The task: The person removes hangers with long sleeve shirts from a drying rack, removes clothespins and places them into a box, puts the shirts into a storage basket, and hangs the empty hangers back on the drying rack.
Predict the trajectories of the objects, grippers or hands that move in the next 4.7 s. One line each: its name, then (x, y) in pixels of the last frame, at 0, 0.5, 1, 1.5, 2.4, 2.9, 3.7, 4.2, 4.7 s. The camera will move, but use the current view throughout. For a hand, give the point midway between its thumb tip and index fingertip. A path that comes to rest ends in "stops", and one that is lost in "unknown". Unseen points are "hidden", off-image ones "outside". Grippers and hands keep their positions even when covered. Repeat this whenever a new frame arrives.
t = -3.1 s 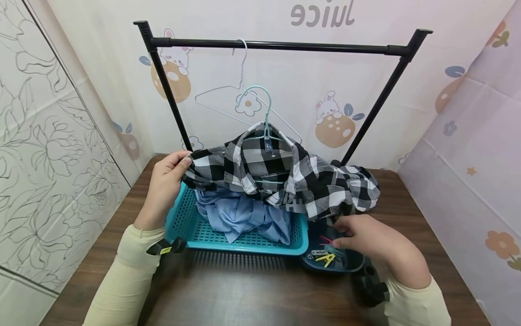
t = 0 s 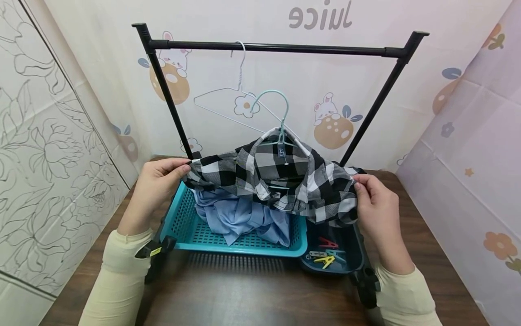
black and white plaid shirt: (281, 178) (281, 179) (285, 179) (288, 179) (296, 178) (298, 178) (292, 174) (288, 176) (291, 181)
mint green wire hanger: (281, 143) (279, 143) (278, 143) (277, 142) (272, 144) (274, 146) (278, 148) (279, 154) (281, 158)
left hand: (197, 165) (203, 165) (213, 163) (222, 161) (249, 156) (253, 155) (253, 156) (253, 159) (255, 162)
right hand: (364, 181) (365, 179) (365, 178) (365, 178) (364, 178) (365, 178) (315, 177) (316, 164) (319, 167)

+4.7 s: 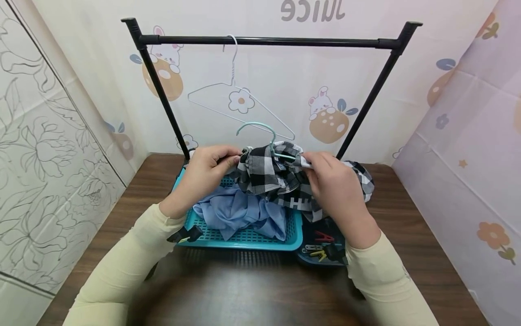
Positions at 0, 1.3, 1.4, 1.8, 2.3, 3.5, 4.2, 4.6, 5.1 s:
black and white plaid shirt: (285, 176) (285, 178) (284, 178) (285, 176) (290, 172) (288, 175) (289, 185) (287, 186) (288, 191)
mint green wire hanger: (274, 153) (253, 149) (253, 149) (252, 147) (248, 148) (247, 143) (255, 146) (254, 151) (258, 158)
left hand: (248, 157) (229, 153) (229, 153) (230, 156) (229, 158) (228, 156) (231, 156) (229, 159) (233, 163)
right hand: (313, 161) (338, 172) (339, 172) (345, 168) (361, 160) unknown

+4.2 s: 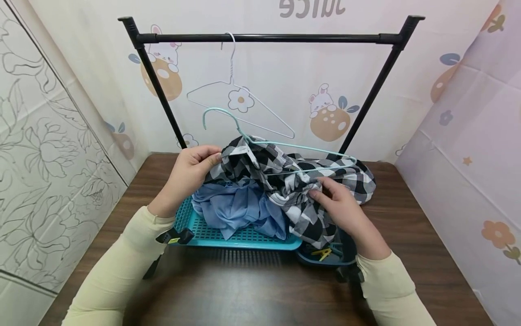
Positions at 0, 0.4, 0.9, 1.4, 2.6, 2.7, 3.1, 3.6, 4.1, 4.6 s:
black and white plaid shirt: (289, 184) (287, 185) (288, 190) (289, 189) (282, 187) (283, 187) (280, 187) (279, 189) (276, 189) (275, 190)
mint green wire hanger: (254, 145) (253, 150) (257, 156) (261, 162) (275, 160) (278, 160) (287, 160) (295, 161) (307, 158) (322, 152)
left hand: (230, 155) (228, 158) (232, 162) (236, 164) (223, 169) (219, 170) (209, 172) (195, 168) (183, 160) (173, 162)
right hand: (319, 190) (342, 181) (361, 171) (335, 184) (352, 175) (355, 174) (364, 171) (374, 169) (389, 168) (409, 165)

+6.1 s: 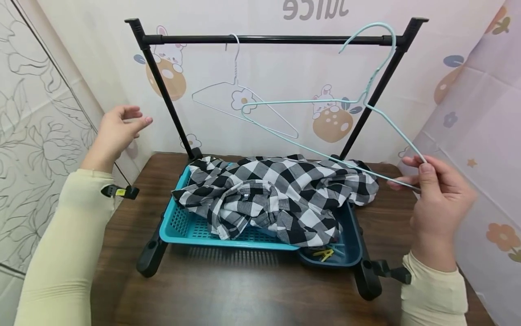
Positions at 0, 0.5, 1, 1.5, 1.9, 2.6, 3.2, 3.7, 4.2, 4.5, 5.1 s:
mint green wire hanger: (354, 127) (350, 127) (350, 127) (347, 121) (347, 111) (370, 94) (342, 86) (335, 98) (328, 104) (328, 105) (325, 106)
left hand: (152, 111) (160, 93) (172, 97) (179, 102) (180, 105) (181, 106) (182, 109) (183, 111) stops
right hand: (432, 159) (427, 159) (428, 156) (430, 143) (434, 130) (466, 112) (423, 94) (408, 101) (398, 113) (392, 123) (390, 132)

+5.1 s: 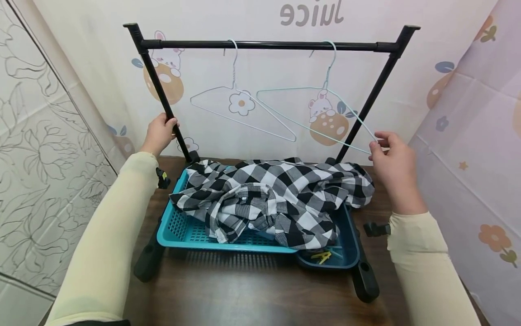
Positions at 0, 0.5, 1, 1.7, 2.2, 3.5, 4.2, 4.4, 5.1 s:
black and white plaid shirt: (272, 199) (272, 199) (272, 199) (273, 199) (272, 199) (262, 196) (259, 199) stops
left hand: (182, 118) (181, 119) (189, 138) (205, 171) (208, 174) (217, 176) (223, 171) (227, 177) (228, 203)
right hand: (384, 135) (382, 137) (367, 168) (331, 186) (321, 190) (305, 159) (243, 186) (239, 205) (246, 215)

